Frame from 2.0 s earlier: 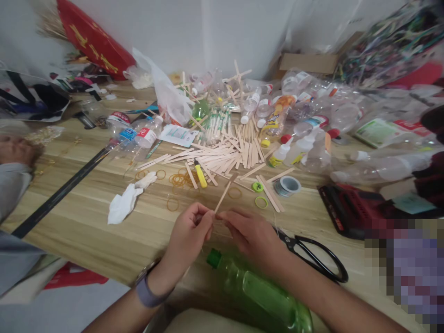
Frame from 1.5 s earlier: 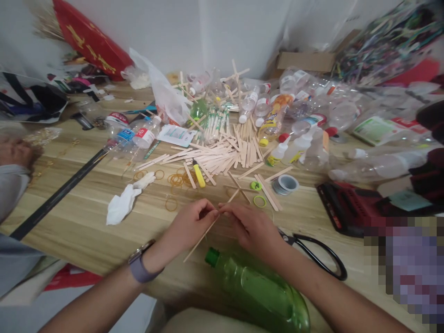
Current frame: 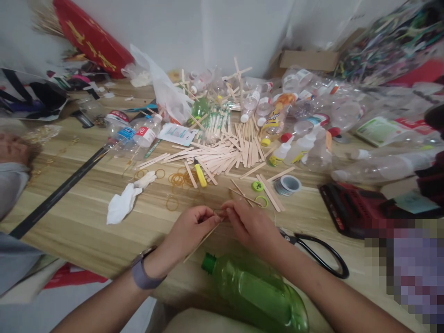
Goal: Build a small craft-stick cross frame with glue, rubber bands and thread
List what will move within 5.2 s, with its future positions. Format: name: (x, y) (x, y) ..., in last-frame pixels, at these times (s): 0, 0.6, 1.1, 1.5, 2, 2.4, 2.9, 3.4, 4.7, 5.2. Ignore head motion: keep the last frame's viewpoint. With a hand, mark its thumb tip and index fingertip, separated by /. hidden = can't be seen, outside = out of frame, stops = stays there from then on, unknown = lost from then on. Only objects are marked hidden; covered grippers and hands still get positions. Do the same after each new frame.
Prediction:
wooden craft-stick cross frame: (221, 219) (218, 221) (219, 226) (219, 226) (220, 226) (218, 220) (220, 220) (221, 228) (210, 215) (208, 209)
thin pale thread: hidden hidden hidden hidden hidden hidden hidden hidden (206, 236) (230, 219)
green plastic bottle: (258, 294) (258, 294) (258, 294) (258, 294) (258, 294) (258, 294) (258, 294) (258, 294) (258, 294) (266, 282)
left hand: (222, 216)/(218, 225) (219, 217)/(217, 224) (218, 224)/(212, 231) (214, 220)/(215, 227) (217, 224)/(217, 230) (220, 214)/(217, 222) (221, 219)/(219, 224) (226, 226)/(223, 232) (214, 195)/(207, 202) (208, 195)/(206, 202)
right hand: (227, 212)/(219, 211) (221, 218)/(214, 220) (220, 225)/(220, 227) (221, 224)/(221, 228) (224, 222)/(221, 227) (225, 221)/(219, 219) (226, 216)/(224, 220) (225, 215)/(223, 217) (208, 250)/(214, 235) (262, 240)/(257, 242)

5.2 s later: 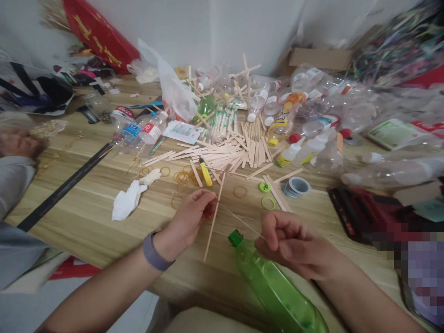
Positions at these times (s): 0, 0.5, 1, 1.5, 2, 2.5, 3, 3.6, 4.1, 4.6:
wooden craft-stick cross frame: (216, 209) (217, 208) (220, 209) (214, 207) (218, 206) (228, 216) (232, 218) (232, 218) (227, 217) (228, 218)
thin pale thread: (241, 221) (232, 206) (224, 209) (222, 208) (225, 210) (231, 212) (234, 215) (231, 212) stops
left hand: (217, 195)/(214, 202) (221, 198)/(219, 204) (225, 198)/(223, 204) (212, 192)/(214, 196) (215, 194)/(215, 202) (223, 208)/(225, 215) (226, 214)/(228, 222) (225, 201)/(221, 211) (222, 201)/(219, 210) (222, 204)/(220, 214)
right hand: (279, 246)/(271, 247) (243, 208)/(241, 201) (226, 212)/(225, 214) (230, 209)/(226, 218) (230, 207)/(227, 215) (229, 204)/(230, 211) (228, 208)/(233, 213) (232, 208)/(232, 215) (232, 216)/(230, 223) (234, 221)/(226, 224)

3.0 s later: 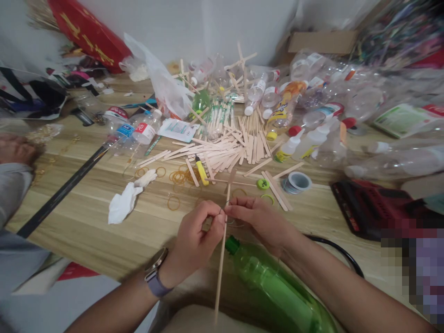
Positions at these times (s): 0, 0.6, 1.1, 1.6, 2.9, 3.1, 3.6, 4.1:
wooden craft-stick cross frame: (225, 221) (226, 220) (221, 220) (221, 220) (220, 214) (222, 213) stops
left hand: (219, 216)/(221, 225) (218, 202)/(214, 213) (216, 202)/(212, 212) (215, 205)/(213, 216) (224, 206)/(222, 212) (228, 206)/(224, 212) (235, 216)/(232, 212) (227, 205)/(225, 206)
right hand: (220, 210)/(227, 215) (226, 209)/(227, 216) (226, 218)/(224, 225) (229, 223)/(220, 226) (219, 216)/(222, 223) (222, 213)/(218, 224) (229, 215)/(216, 221) (234, 214)/(224, 218)

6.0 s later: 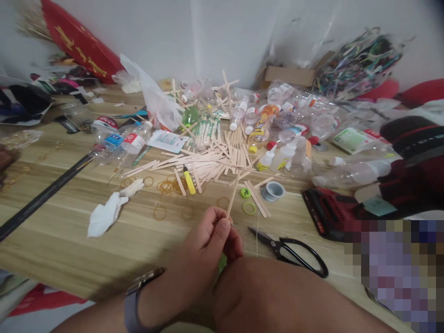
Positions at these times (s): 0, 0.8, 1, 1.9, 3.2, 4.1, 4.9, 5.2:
wooden craft-stick cross frame: (228, 213) (210, 202) (211, 201) (204, 198) (200, 202) (191, 192) (197, 193) (200, 194)
thin pale thread: hidden hidden hidden (212, 204) (213, 217) (208, 211) stops
left hand: (233, 215)/(233, 232) (214, 196)/(212, 205) (216, 197)/(213, 206) (209, 195)/(200, 211) (204, 198)/(199, 209) (196, 188)/(193, 199) (201, 191)/(198, 201) (204, 192)/(198, 204)

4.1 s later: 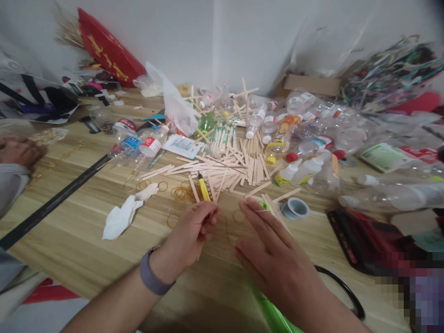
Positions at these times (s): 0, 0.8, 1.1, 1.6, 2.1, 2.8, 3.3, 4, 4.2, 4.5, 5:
wooden craft-stick cross frame: (214, 207) (221, 209) (224, 211) (229, 214) (234, 217) (230, 216) (233, 218) (230, 219) (231, 219) (235, 222) (227, 225)
thin pale thread: (232, 231) (238, 234) (235, 233) (236, 238) (237, 236) (245, 235) (242, 233) (241, 235) (242, 225) (251, 223) (251, 223)
left hand: (219, 204)/(215, 215) (226, 208)/(221, 218) (229, 210)/(221, 221) (232, 214)/(225, 225) (237, 217)/(232, 225) (235, 218)/(228, 224) (240, 218)/(232, 228) (239, 218)/(228, 223) (239, 218)/(229, 223) (243, 222)/(237, 228) (233, 215)/(233, 222)
right hand: (240, 244)/(242, 250) (249, 233)/(244, 228) (248, 232)/(243, 243) (245, 234)/(235, 221) (239, 255)/(220, 261) (253, 218)/(250, 221) (258, 227)/(258, 234) (260, 232)/(259, 234) (259, 243)/(258, 245) (263, 209)/(264, 218) (256, 211)/(262, 223)

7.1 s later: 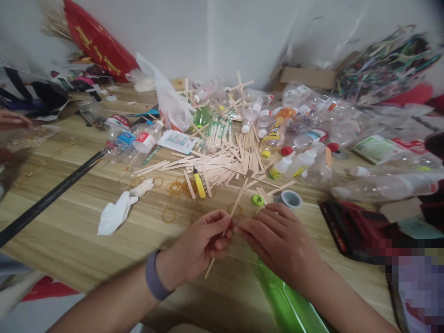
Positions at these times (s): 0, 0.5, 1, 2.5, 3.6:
wooden craft-stick cross frame: (230, 219) (233, 223) (234, 224) (223, 228) (246, 257)
left hand: (238, 217)/(226, 228) (238, 219)/(233, 237) (235, 221)/(234, 240) (219, 201)/(203, 215) (239, 239)/(231, 258)
right hand: (240, 227)/(241, 233) (238, 224)/(237, 231) (241, 228)/(240, 238) (244, 226)/(241, 241) (242, 238)/(247, 251)

